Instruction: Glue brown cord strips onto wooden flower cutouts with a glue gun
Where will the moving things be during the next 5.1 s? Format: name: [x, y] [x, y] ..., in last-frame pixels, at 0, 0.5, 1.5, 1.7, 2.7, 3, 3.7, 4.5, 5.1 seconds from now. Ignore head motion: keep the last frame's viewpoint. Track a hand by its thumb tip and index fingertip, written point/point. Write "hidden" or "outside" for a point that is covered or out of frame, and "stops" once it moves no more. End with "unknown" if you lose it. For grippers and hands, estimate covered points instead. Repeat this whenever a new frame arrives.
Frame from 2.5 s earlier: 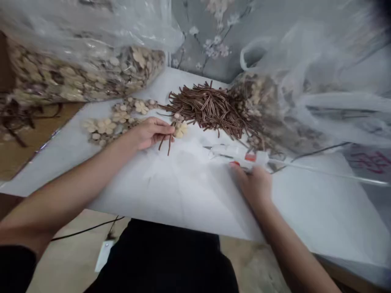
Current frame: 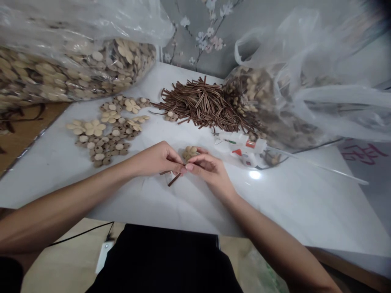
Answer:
right hand: [188, 166]/[190, 164] [190, 163]/[190, 165] [194, 155]/[191, 150] [192, 159]/[191, 150] [189, 163]/[189, 152] [187, 164]/[188, 152] [189, 162]/[188, 153] [189, 163]/[189, 154] [191, 160]/[191, 152]

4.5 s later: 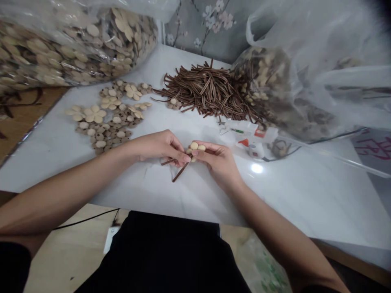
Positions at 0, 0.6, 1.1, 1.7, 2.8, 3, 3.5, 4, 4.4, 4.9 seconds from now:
wooden flower cutout with brown cord strips: [195, 150] [197, 150] [203, 145] [197, 152] [206, 147] [206, 148] [207, 146] [205, 144] stops
left hand: [191, 161]/[186, 165] [193, 158]/[188, 162] [184, 123]/[184, 126] [186, 130]/[185, 132] [198, 158]/[195, 154] [198, 158]/[196, 159] [205, 157]/[201, 160] [200, 149]/[195, 147] [196, 144]/[193, 148] [197, 146]/[196, 150]
right hand: [193, 152]/[193, 143] [196, 149]/[196, 141] [207, 157]/[196, 150] [200, 162]/[186, 155] [206, 149]/[202, 142] [207, 148]/[203, 144] [208, 146]/[205, 141] [203, 150]/[201, 141] [200, 150]/[202, 141] [200, 149]/[204, 140]

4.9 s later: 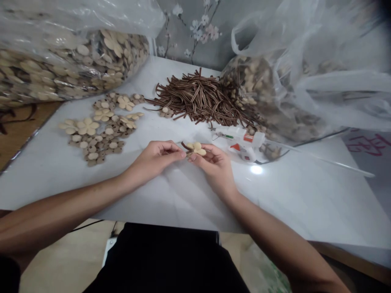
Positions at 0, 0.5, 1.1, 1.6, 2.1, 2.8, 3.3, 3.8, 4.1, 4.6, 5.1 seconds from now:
wooden flower cutout with brown cord strips: [195, 150] [195, 150] [195, 150] [193, 153] [190, 153] [189, 156] [188, 156] [184, 150] [189, 153] [194, 153] [194, 155]
left hand: [188, 154]/[187, 157] [187, 154]/[184, 157] [187, 154]/[184, 157] [186, 154]/[182, 158] [187, 153]/[180, 159] [188, 157]/[180, 165] [190, 159]/[185, 162] [183, 156]/[178, 160] [187, 172]/[188, 167] [192, 164]/[187, 165] [188, 161]/[181, 164]
right hand: [191, 157]/[194, 148] [191, 156]/[193, 148] [190, 154]/[191, 151] [189, 161]/[188, 149] [189, 161]/[188, 152] [187, 164]/[185, 160] [189, 164]/[183, 159] [195, 159]/[197, 144] [190, 163]/[188, 154] [199, 155]/[198, 151] [197, 158]/[195, 155]

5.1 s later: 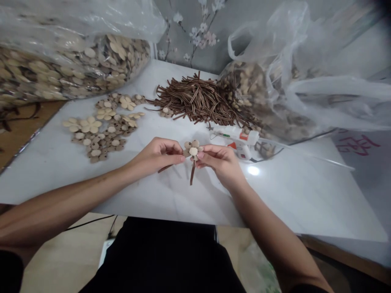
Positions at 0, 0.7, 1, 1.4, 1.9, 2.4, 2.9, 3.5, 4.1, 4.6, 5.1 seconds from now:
wooden flower cutout with brown cord strips: [193, 151] [192, 155] [192, 161] [194, 155] [193, 157] [194, 158] [194, 155] [195, 157] stops
left hand: [187, 157]/[181, 160] [180, 161]/[180, 162] [176, 155]/[183, 159] [188, 158]/[185, 159] [185, 158]/[182, 160] [184, 161]/[182, 163] [186, 154]/[185, 155] [190, 153]/[185, 156] [187, 157]/[184, 158] stops
right hand: [196, 154]/[194, 152] [192, 159]/[189, 156] [192, 160]/[191, 155] [196, 154]/[195, 153] [195, 154]/[194, 154] [195, 153]/[195, 153] [190, 160]/[191, 153] [187, 162]/[189, 157] [188, 161]/[190, 158] stops

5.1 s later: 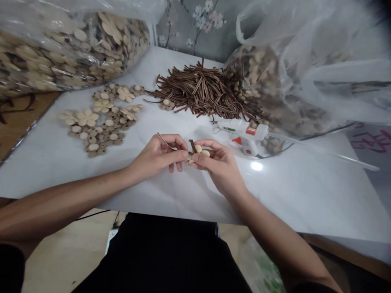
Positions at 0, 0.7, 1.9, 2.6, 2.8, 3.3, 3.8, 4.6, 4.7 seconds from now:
left hand: [191, 153]/[188, 154] [186, 155]/[186, 152] [180, 159]/[182, 160] [184, 160]/[183, 163] [185, 159]/[185, 158] [192, 156]/[190, 156] [188, 158]/[188, 159] [184, 158]/[187, 160] [180, 159]/[186, 159]
right hand: [192, 155]/[194, 146] [194, 156]/[198, 145] [187, 161]/[188, 155] [190, 157]/[192, 154] [194, 150]/[196, 150] [194, 158]/[199, 141] [194, 160]/[201, 141] [195, 164]/[205, 135] [199, 163]/[201, 132]

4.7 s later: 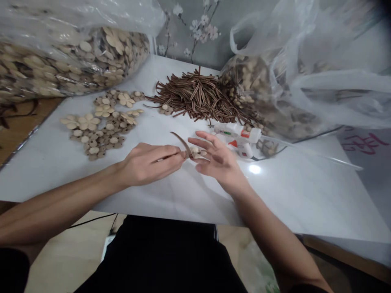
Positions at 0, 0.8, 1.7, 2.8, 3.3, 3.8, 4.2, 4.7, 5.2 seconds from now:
wooden flower cutout with brown cord strips: [194, 153] [197, 151] [192, 153] [189, 159] [188, 160] [187, 162] [191, 165] stops
left hand: [178, 161]/[184, 161] [190, 156]/[187, 167] [187, 158]/[183, 163] [186, 164]/[182, 167] [176, 161]/[179, 160] [180, 151]/[180, 157] [187, 159]/[189, 155] [183, 165]/[189, 166] [182, 164]/[190, 160]
right hand: [196, 165]/[198, 135] [197, 155]/[196, 153] [193, 164]/[196, 140] [192, 169]/[193, 145] [198, 157]/[194, 145] [188, 169]/[188, 163] [186, 170]/[195, 165] [187, 168]/[186, 158] [188, 164]/[185, 157]

